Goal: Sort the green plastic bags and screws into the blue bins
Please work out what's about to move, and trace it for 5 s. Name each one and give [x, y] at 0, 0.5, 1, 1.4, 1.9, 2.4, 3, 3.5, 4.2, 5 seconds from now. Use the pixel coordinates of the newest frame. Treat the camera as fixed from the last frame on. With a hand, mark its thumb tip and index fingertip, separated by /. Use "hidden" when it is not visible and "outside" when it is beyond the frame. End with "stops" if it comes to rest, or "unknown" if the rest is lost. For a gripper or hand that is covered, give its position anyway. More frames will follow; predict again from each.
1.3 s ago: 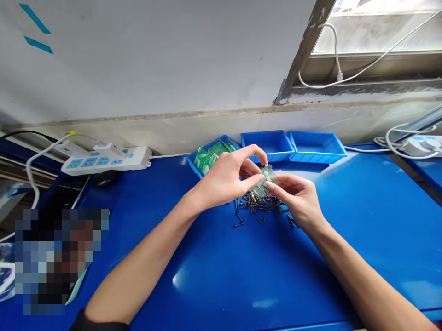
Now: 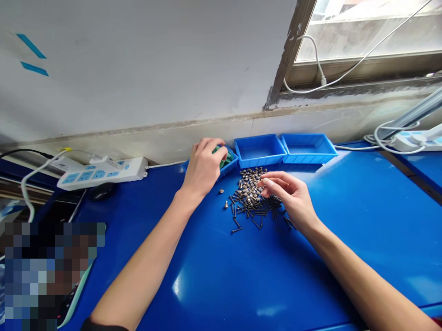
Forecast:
green plastic bag: [222, 156] [226, 157] [227, 160] [213, 159] stops
short silver screw: [221, 191] [221, 191] [221, 191] [235, 187] [254, 182] [257, 187] [283, 165] [302, 151] stops
short silver screw: [226, 205] [226, 205] [226, 205] [226, 205] [226, 205] hidden hidden hidden [258, 184] [315, 147]
left hand: [216, 155]/[225, 162] [215, 160]/[228, 155] [222, 160]/[232, 157] [212, 191]/[218, 200] [253, 183]/[253, 182] [258, 188]/[254, 186] [217, 200]/[228, 199] [231, 188]/[240, 191] [261, 186]/[254, 173] [231, 231]/[233, 220]
right hand: [263, 180]/[260, 179] [263, 180]/[260, 178] [263, 181]/[260, 179] [266, 179]/[263, 178] [260, 187]/[259, 179] [262, 186]/[258, 181] [288, 162]/[297, 141] [270, 174]/[268, 168] [261, 190]/[260, 185] [271, 235]/[275, 202]

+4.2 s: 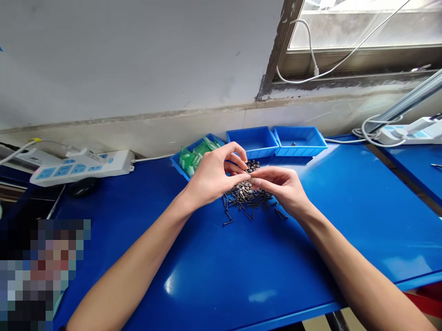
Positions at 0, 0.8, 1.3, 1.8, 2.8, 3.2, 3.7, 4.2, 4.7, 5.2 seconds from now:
short silver screw: [250, 177] [306, 140] stops
long black screw: hidden hidden hidden hidden [223, 194] [235, 187] hidden hidden hidden hidden
left hand: [252, 178]/[246, 165] [223, 224]/[225, 213] [223, 207]/[228, 208] [223, 195]/[222, 195] [211, 205]/[212, 212] [231, 190]/[231, 186] [222, 198]/[226, 202] [222, 198]/[225, 203] [229, 187]/[231, 192] [224, 199]/[228, 201]
right hand: [252, 182]/[251, 177] [262, 226]/[266, 194] [260, 200]/[267, 197] [240, 196]/[235, 190] [246, 188]/[246, 189] [238, 195]/[233, 191] [255, 164]/[256, 145] [254, 170]/[253, 157] [244, 185]/[240, 179] [250, 161]/[250, 146]

